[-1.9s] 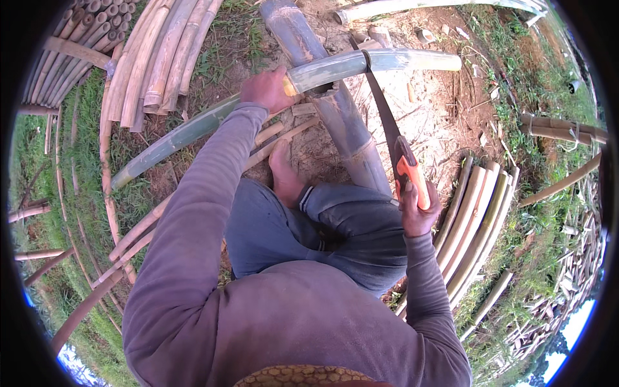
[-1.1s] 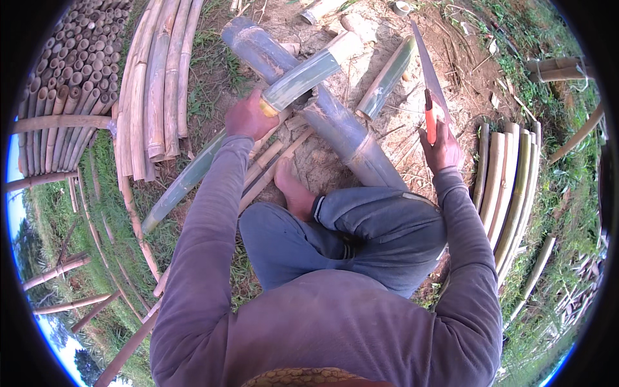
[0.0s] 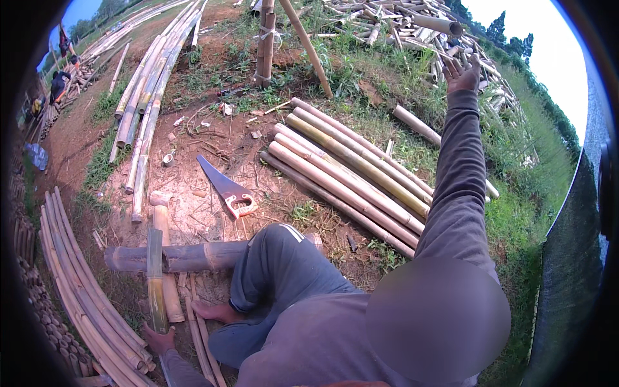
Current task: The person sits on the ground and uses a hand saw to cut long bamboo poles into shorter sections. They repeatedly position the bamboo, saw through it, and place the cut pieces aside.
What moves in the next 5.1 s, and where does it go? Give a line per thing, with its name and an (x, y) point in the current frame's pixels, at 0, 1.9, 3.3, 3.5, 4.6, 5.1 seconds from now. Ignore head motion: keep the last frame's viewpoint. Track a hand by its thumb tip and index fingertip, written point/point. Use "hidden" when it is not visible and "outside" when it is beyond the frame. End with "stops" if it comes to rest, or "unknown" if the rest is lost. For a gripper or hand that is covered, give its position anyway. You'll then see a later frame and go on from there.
hand saw with orange handle: (225, 188) (225, 188) (222, 191) (208, 191) (212, 204) (212, 204)
green bamboo section: (158, 314) (315, 169) (320, 142) (320, 142) hidden hidden
long green bamboo pole: (153, 111) (153, 111) (153, 111) (153, 111) (140, 140) (141, 133)
left hand: (168, 330)/(141, 322) (206, 328)/(193, 322) (219, 350)/(205, 356) (226, 338)/(207, 343) (229, 342)/(219, 347) (232, 341)/(221, 346)
right hand: (471, 54)/(463, 57) (352, 199)/(353, 176) (247, 208)/(250, 205) (209, 223)/(209, 213) (144, 219)/(140, 220) (152, 209)/(143, 212)

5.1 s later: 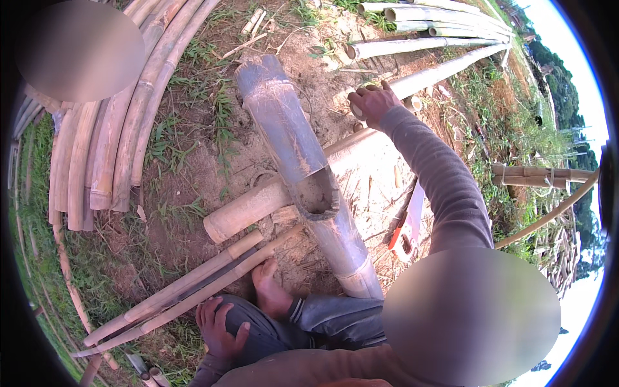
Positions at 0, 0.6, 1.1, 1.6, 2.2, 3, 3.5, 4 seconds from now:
long green bamboo pole: (450, 68) (546, 187) (350, 295) (122, 322) (198, 198) (132, 267) (118, 277) (124, 264)
thin split bamboo measuring strip: (198, 295) (198, 295) (198, 295) (198, 295) (198, 295) (198, 295) (157, 305) (143, 310)
left hand: (249, 327)/(228, 309) (375, 269)/(363, 227) (148, 366)/(128, 326) unknown
right hand: (367, 119)/(354, 102) (354, 289)/(339, 279) (436, 217)/(448, 196) (269, 151)/(259, 147) (279, 264)/(287, 235) (284, 205)/(263, 173) (225, 262)/(205, 241) (258, 279)/(242, 253)

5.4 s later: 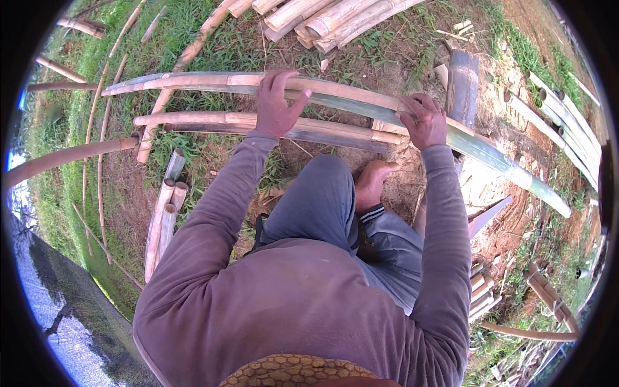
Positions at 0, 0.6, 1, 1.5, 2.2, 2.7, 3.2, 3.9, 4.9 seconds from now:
hand saw with orange handle: (486, 217) (484, 216) (477, 221) (500, 255) (418, 253) (415, 242) (419, 237) (439, 210) (440, 183)
long green bamboo pole: (353, 106) (386, 115) (384, 111) (389, 106) (373, 99) (368, 98) (371, 98) (359, 96) (361, 94)
thin split bamboo measuring strip: (280, 82) (314, 89) (316, 89) (321, 90) (297, 86) (290, 87) (293, 85) (273, 147) (273, 147)
left hand: (304, 95)/(289, 72) (355, 115)/(367, 93) (347, 114)/(361, 90) (349, 109)/(363, 85) (358, 107)/(370, 89) (359, 105)/(371, 88) (358, 107)/(371, 88) (413, 126)/(414, 108) (433, 125)/(416, 100)
right hand: (398, 115)/(403, 99) (456, 220)/(465, 216) (439, 239)/(453, 229) (479, 266)/(478, 263) (396, 290)/(415, 280) (396, 281)/(412, 271) (396, 281)/(412, 273) (423, 254)/(438, 239) (425, 219)/(437, 207)

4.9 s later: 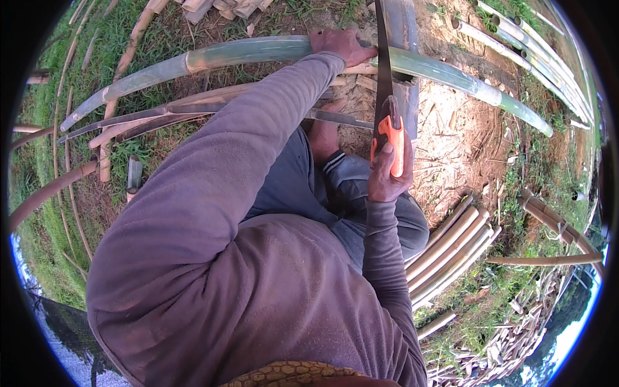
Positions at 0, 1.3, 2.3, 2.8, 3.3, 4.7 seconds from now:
hand saw with orange handle: (386, 95) (388, 66) (386, 76) (388, 55) (391, 54) (384, 140)
left hand: (375, 55)/(352, 37) (315, 54)/(305, 14) (249, 66)/(248, 44) (252, 63)/(250, 39) (253, 63)/(252, 42) (248, 66)/(248, 43)
right hand: (387, 148)/(399, 134) (391, 105)/(400, 94) (397, 123)/(404, 111) (404, 100)/(408, 89) (404, 91)/(410, 81) (387, 196)/(397, 179)

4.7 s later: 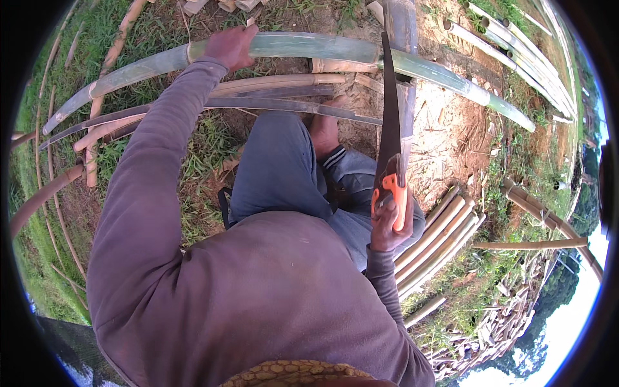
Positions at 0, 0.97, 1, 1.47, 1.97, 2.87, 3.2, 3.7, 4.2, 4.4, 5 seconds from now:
hand saw with orange handle: (391, 140) (399, 54) (398, 59) (398, 60) (394, 89) (398, 64) (402, 60) (400, 50) (396, 93) (400, 63) (399, 72)
right hand: (394, 192)/(401, 177) (409, 84)/(411, 77) (406, 101)/(409, 93) (413, 88)/(413, 79) (403, 135)/(409, 124) (393, 109)/(406, 102) (412, 92)/(416, 94) (410, 91)/(411, 94) (405, 141)/(407, 139) (405, 105)/(407, 106) (401, 119)/(402, 120)

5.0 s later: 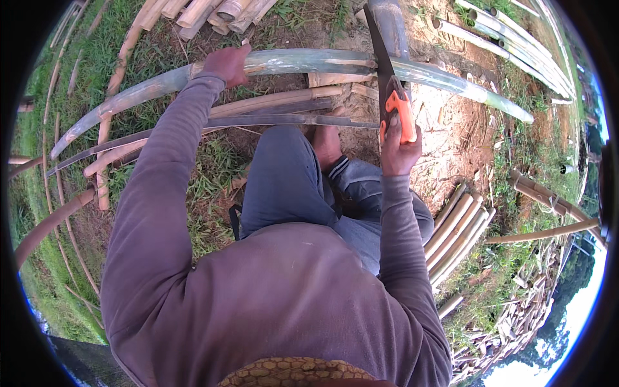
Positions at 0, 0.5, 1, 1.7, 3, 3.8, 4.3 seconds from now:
hand saw with orange handle: (388, 77) (385, 71) (389, 71) (396, 115) (395, 143) (388, 55) (389, 56)
left hand: (245, 79)/(246, 54) (245, 83)/(246, 55) (258, 75)/(266, 43) (262, 77)/(263, 56) (258, 83)/(267, 53) (260, 72)/(270, 42) (266, 68)/(266, 48)
right hand: (395, 123)/(397, 124) (393, 108)/(395, 106) (392, 114)/(396, 111) (404, 167)/(407, 164) (405, 191)/(405, 188) (397, 80)/(403, 81) (402, 86)/(406, 91)

